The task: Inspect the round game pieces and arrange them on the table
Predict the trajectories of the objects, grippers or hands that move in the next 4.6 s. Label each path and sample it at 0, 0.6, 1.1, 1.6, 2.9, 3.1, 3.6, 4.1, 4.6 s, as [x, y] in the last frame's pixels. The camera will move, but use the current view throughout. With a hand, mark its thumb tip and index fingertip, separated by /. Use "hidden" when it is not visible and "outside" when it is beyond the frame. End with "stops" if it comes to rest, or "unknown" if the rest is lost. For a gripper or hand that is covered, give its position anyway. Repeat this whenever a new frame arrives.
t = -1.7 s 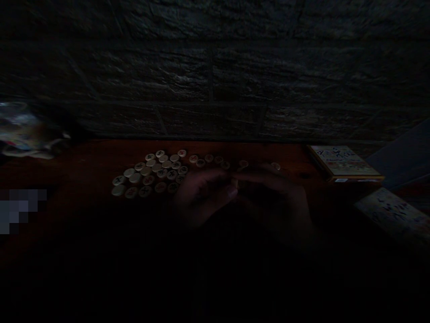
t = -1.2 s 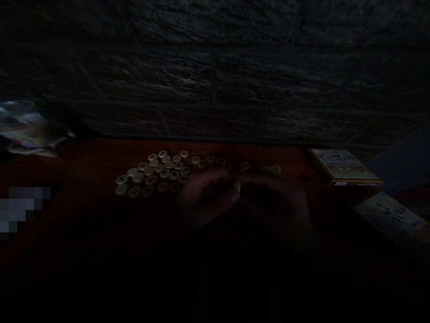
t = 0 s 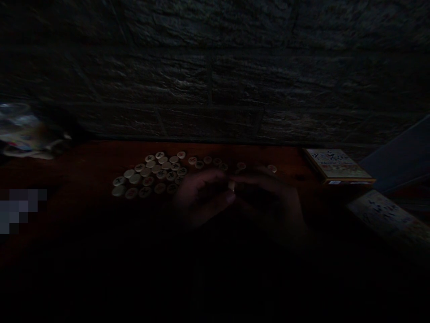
left hand: [236, 194]/[235, 187] [235, 194]/[237, 186] [236, 191]/[239, 182] [237, 196]/[244, 182] [238, 191]/[247, 175] [237, 192]/[247, 176] [239, 188]/[248, 176] [231, 182]/[237, 183] [238, 192]/[242, 179]
right hand: [232, 198]/[228, 180] [231, 199]/[229, 181] [234, 197]/[237, 177] [236, 186]/[238, 172] [234, 187]/[234, 187] [233, 187]/[237, 189] [233, 188]/[236, 186] [229, 193]/[233, 191] [242, 181]/[236, 186]

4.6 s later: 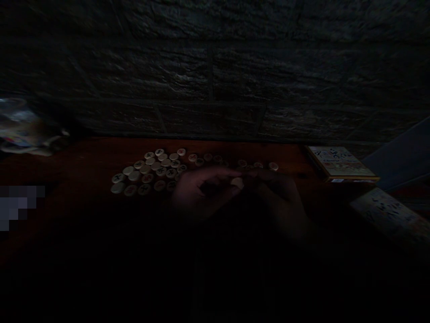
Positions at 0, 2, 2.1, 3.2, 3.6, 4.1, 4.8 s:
left hand: [240, 189]/[244, 176] [210, 154]/[220, 158] [210, 156]/[220, 160] [190, 189]/[200, 179] [190, 189]/[200, 180] [193, 187]/[201, 184] [200, 192]/[206, 193]
right hand: [243, 178]/[237, 184] [222, 245]/[217, 242] [220, 244]/[217, 238] [222, 275]/[213, 251] unknown

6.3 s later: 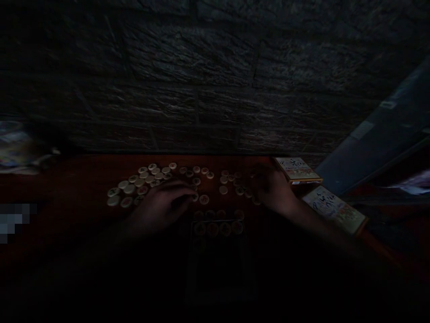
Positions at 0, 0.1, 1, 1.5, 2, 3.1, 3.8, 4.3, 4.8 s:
round wooden chess piece: hidden hidden hidden hidden hidden hidden [241, 187] [234, 191] [231, 189]
left hand: [192, 197]/[198, 195] [193, 198]/[199, 196] [195, 199]/[202, 195] [193, 195]/[200, 191] [191, 195]/[198, 191] [191, 196]/[199, 191] [176, 179]/[183, 172] [177, 180]/[184, 174] [174, 195]/[177, 192]
right hand: [248, 180]/[241, 177] [237, 190]/[228, 185] [227, 194]/[224, 191] [230, 189]/[220, 180] [233, 196]/[227, 190] [231, 192]/[220, 178] [242, 192]/[230, 188] [238, 190]/[230, 186] [246, 179]/[239, 177]

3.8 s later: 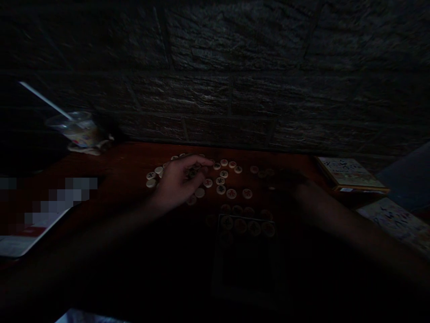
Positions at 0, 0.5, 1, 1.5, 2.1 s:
round wooden chess piece: [272, 186] [264, 189] [257, 189] stops
left hand: [205, 170]/[212, 164] [206, 171]/[213, 166] [202, 185]/[205, 183] [200, 194]/[205, 199] [183, 145]/[183, 151]
right hand: [272, 192]/[259, 186] [269, 189]/[260, 184] [280, 178]/[271, 174] [280, 180]/[269, 177] [281, 182]/[269, 177]

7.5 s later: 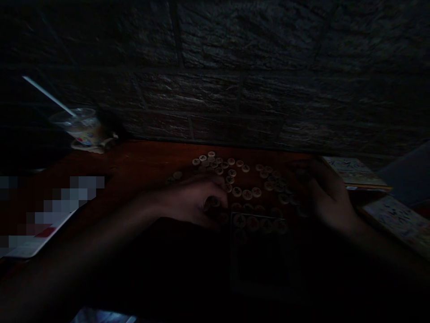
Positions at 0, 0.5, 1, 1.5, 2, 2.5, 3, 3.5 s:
round wooden chess piece with red character: [223, 217] [216, 201] [237, 185] [267, 187] [269, 193] [272, 198] [267, 197] [274, 201]
left hand: [219, 232]/[228, 214] [219, 205]/[223, 199] [247, 187]/[248, 177] [280, 196]/[273, 184] [277, 197]/[276, 184] [280, 204]/[284, 194] [277, 200]/[280, 192] [281, 214]/[291, 190]
right hand: [298, 170]/[287, 168] [297, 173]/[285, 169] [290, 178]/[279, 171] [277, 195]/[272, 193] [280, 197]/[276, 203] [279, 199]/[274, 203] [275, 209]/[271, 206] [277, 204]/[273, 201]

